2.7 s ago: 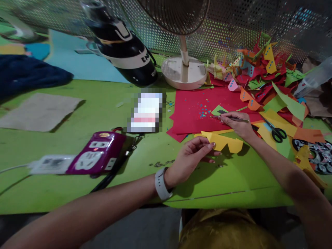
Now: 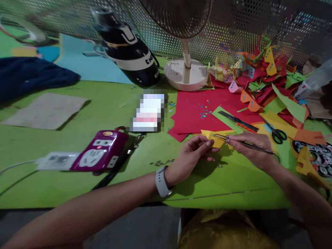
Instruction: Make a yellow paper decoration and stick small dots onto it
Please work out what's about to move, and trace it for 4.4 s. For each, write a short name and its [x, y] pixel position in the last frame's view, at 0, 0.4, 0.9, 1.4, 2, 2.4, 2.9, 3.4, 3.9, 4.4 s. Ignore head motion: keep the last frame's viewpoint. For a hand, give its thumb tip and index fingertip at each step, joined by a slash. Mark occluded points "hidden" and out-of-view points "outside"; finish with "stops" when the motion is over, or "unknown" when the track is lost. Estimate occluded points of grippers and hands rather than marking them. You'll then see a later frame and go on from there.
yellow folded paper decoration: [218, 139] [223, 144] [224, 148] [224, 149] [225, 149] [225, 149] [225, 151] [224, 150] [223, 150] [221, 152]
metal tweezers: [243, 143] [248, 135] [238, 143] [239, 143] [240, 142] [239, 142] [241, 144] [240, 147] stops
left hand: [216, 142]/[208, 143] [218, 147]/[211, 147] [221, 152]/[215, 151] [223, 154]/[216, 154] [222, 154]/[215, 152] [222, 153]/[215, 151] [220, 151]/[214, 147] [219, 150]/[213, 148] [218, 147]/[212, 150] [216, 149]/[213, 149]
right hand: [228, 143]/[224, 141] [233, 136]/[227, 126] [220, 147]/[223, 138] [221, 146]/[223, 139] [222, 147]/[224, 138] [223, 146]/[224, 137] [223, 146]/[223, 140] [223, 146]/[222, 142] stops

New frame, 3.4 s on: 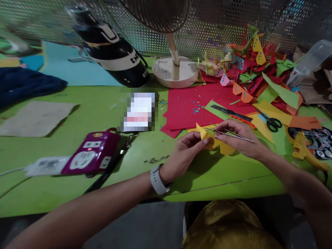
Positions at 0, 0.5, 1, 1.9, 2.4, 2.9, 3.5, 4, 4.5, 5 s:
yellow folded paper decoration: [217, 140] [217, 141] [215, 143] [215, 141] [215, 143] [215, 142] [211, 136] [210, 136] [211, 140] [215, 134]
metal tweezers: [233, 136] [232, 137] [232, 139] [232, 141] [232, 142] [232, 141] [225, 139] [223, 138] [223, 141] [248, 127]
left hand: [212, 140]/[206, 140] [211, 138]/[206, 142] [210, 140]/[207, 142] [211, 139]/[207, 140] [211, 141]/[207, 143] [211, 141]/[207, 142] [210, 139]/[208, 139] [212, 143]/[212, 140] [211, 148]/[217, 147] [209, 137]/[206, 136]
right hand: [216, 136]/[215, 133] [215, 137]/[213, 133] [216, 138]/[213, 134] [217, 137]/[213, 133] [217, 138]/[213, 134] [217, 138]/[214, 134] [216, 137]/[212, 134] [218, 139]/[217, 137] [220, 141]/[219, 141] [248, 126]/[245, 126]

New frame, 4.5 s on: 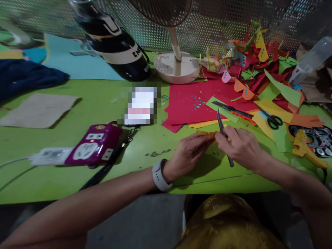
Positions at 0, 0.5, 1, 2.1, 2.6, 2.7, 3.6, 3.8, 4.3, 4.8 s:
yellow folded paper decoration: [212, 136] [216, 129] [217, 133] [214, 126] [208, 125] stops
metal tweezers: [224, 135] [248, 122] [239, 141] stops
yellow hot glue gun: [305, 148] [305, 148] hidden hidden [232, 131] stops
left hand: [212, 143]/[218, 142] [210, 132]/[207, 131] [211, 134]/[205, 131] [208, 128]/[204, 129] [208, 128]/[207, 127] stops
right hand: [221, 136]/[219, 137] [249, 122]/[246, 123] [285, 142]/[276, 130] unknown

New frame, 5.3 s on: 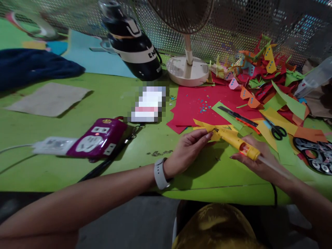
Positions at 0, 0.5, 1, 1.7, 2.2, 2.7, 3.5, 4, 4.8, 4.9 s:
metal tweezers: [242, 149] [242, 149] [242, 149] [242, 149] [258, 128] [253, 120] [222, 103] stops
yellow hot glue gun: [238, 143] [293, 149] [309, 159] [309, 161] stops
left hand: [214, 135]/[214, 136] [212, 132]/[207, 131] [212, 129]/[207, 130] [207, 125]/[202, 125] [207, 125]/[202, 125] [212, 131]/[207, 130] stops
right hand: [231, 154]/[239, 151] [286, 156]/[293, 150] [304, 165]/[309, 161] [241, 158]/[250, 157] [267, 119]/[268, 120] [249, 115]/[251, 123] [217, 102]/[217, 102] [217, 104]/[216, 105] stops

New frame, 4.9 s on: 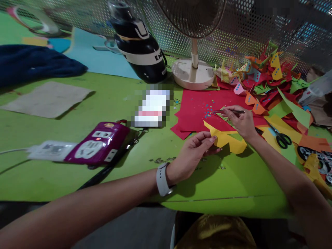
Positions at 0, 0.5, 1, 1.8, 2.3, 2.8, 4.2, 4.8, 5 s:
metal tweezers: [229, 112] [229, 112] [236, 109] [248, 135] [246, 139] [246, 139] [248, 139] stops
right hand: [223, 110]/[222, 111] [224, 110]/[222, 112] [228, 105]/[228, 108] [240, 135]/[237, 134] [239, 140]/[234, 136] [239, 140]/[235, 137] [241, 138]/[236, 137] [241, 139]/[236, 136] [244, 138]/[240, 136]

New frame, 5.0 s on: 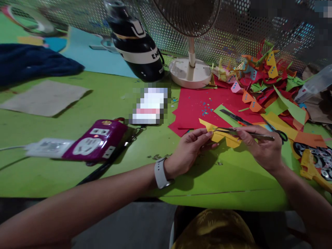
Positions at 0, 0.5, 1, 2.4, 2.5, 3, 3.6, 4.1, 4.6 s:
yellow folded paper decoration: [220, 135] [224, 138] [225, 138] [225, 136] [225, 136] [221, 140] [224, 139] [227, 139] [219, 130]
metal tweezers: [245, 133] [243, 124] [242, 124] [248, 119] [243, 124] [233, 137] [239, 134] [261, 120] [254, 147]
left hand: [215, 134]/[211, 135] [216, 136]/[212, 136] [216, 136]/[212, 136] [216, 138]/[212, 136] [217, 138]/[213, 137] [219, 139]/[213, 139] [216, 138]/[212, 137] [220, 140]/[212, 139] [217, 135]/[207, 133]
right hand: [239, 133]/[235, 131] [245, 116]/[245, 117] [244, 117]/[246, 120] [248, 119]/[242, 110] [238, 127]/[233, 114] [228, 141]/[223, 126] [231, 136]/[222, 123] [251, 116]/[244, 111] [255, 151]/[241, 146]

